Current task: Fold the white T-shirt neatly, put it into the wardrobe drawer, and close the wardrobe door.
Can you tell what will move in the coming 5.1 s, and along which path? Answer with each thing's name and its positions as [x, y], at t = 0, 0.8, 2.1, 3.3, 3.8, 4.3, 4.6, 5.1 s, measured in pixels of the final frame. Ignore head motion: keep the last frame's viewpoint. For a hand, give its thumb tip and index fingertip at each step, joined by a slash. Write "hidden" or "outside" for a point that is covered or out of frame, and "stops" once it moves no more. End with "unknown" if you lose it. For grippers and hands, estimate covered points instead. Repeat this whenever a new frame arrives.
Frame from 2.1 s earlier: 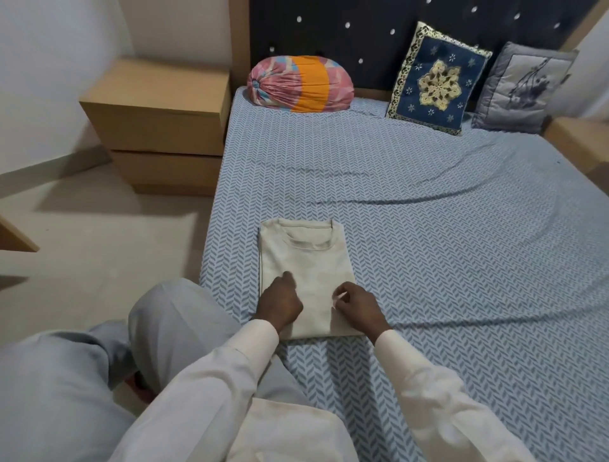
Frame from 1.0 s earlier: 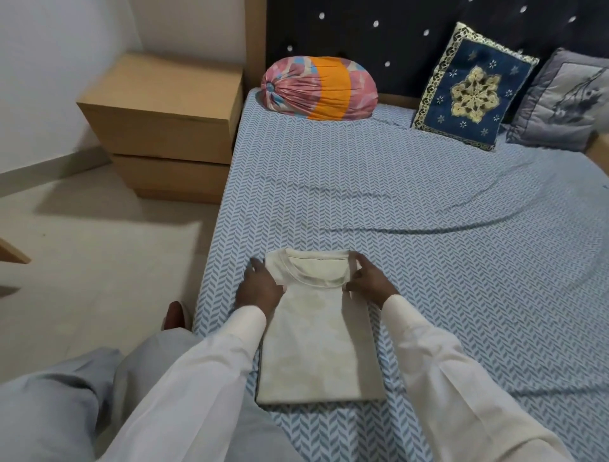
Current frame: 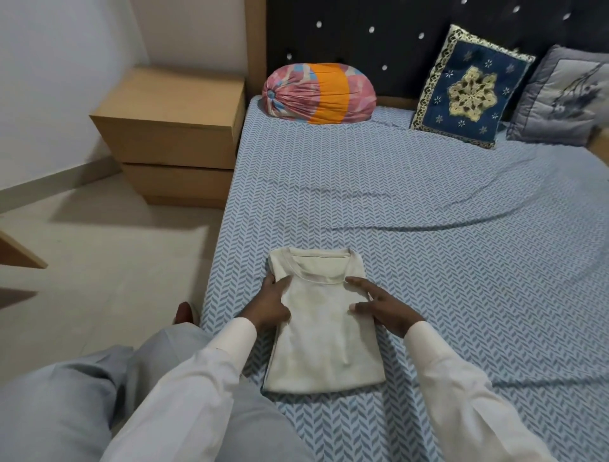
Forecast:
white T-shirt: [322, 320] [241, 291] hidden hidden hidden hidden hidden hidden
left hand: [288, 315]/[289, 273] [221, 295]/[224, 244] unknown
right hand: [351, 310]/[347, 283] [297, 284]/[296, 238] outside outside outside outside outside outside

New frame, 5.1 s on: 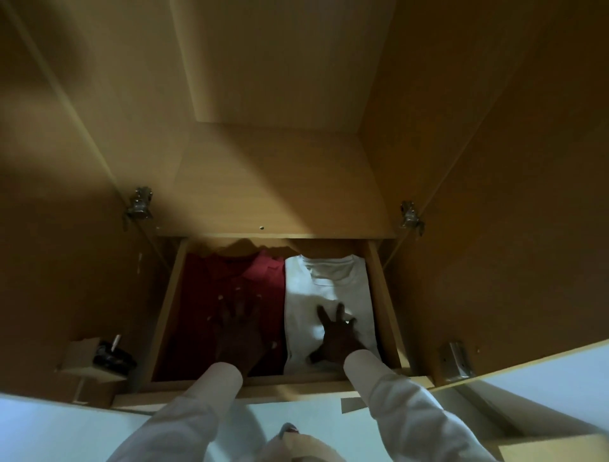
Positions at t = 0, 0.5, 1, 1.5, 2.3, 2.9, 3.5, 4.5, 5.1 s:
white T-shirt: [328, 310] [332, 291] [302, 302] [302, 302] [302, 302] [302, 302] [302, 302] hidden hidden
red shirt: [228, 305] [231, 306] [231, 309] [216, 304] [194, 299] [194, 299] [194, 299] hidden hidden
wooden wardrobe drawer: [276, 324] [276, 324] [276, 324] [276, 324] [280, 317] [273, 307] [275, 287] [271, 246] [132, 322]
left hand: [275, 339]/[258, 293] [263, 349]/[255, 316] [231, 344]/[232, 331] [217, 354]/[218, 356] [215, 341]/[219, 334] [234, 351]/[248, 372] [241, 303]/[250, 309] [241, 238]/[244, 240] [388, 355]/[390, 338]
right hand: [308, 362]/[318, 305] [312, 338]/[318, 288] [271, 327]/[269, 293] [225, 337]/[229, 305] [262, 331]/[268, 299] [346, 359]/[338, 369] [333, 306]/[329, 312] [310, 285]/[308, 278] [445, 415]/[439, 403]

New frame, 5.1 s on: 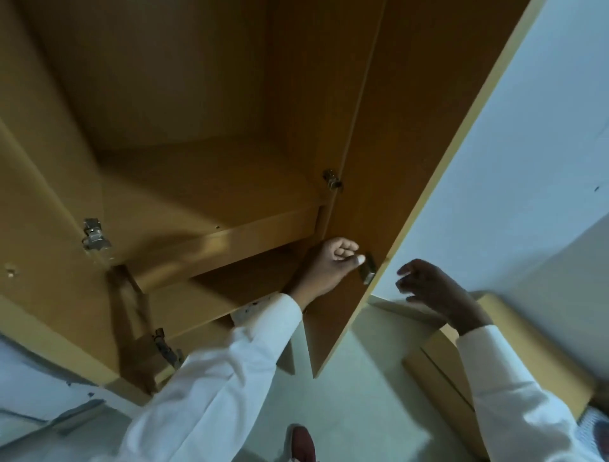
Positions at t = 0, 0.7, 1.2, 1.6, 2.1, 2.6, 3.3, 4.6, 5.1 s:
right wooden wardrobe door with sticker: [414, 143] [421, 137] [373, 119] [331, 119] [320, 104] [317, 132] [317, 132] [329, 116] [321, 110]
left wooden wardrobe door: [48, 286] [48, 286] [48, 286] [48, 286] [48, 286] [48, 286] [56, 215] [123, 145] [113, 142]
left hand: [361, 258]/[357, 251] [391, 233]/[380, 211] [360, 217]/[344, 207] [273, 185]/[262, 174] [250, 157]/[237, 149] [232, 309]/[242, 312] [56, 332]/[77, 309] [232, 182]/[237, 188] [228, 154]/[232, 165]
right hand: [404, 285]/[398, 280] [403, 252]/[390, 237] [373, 224]/[363, 214] [292, 193]/[285, 193] [264, 168]/[257, 167] [258, 267]/[250, 265] [152, 371]/[161, 350] [273, 176]/[274, 177] [258, 163]/[263, 161]

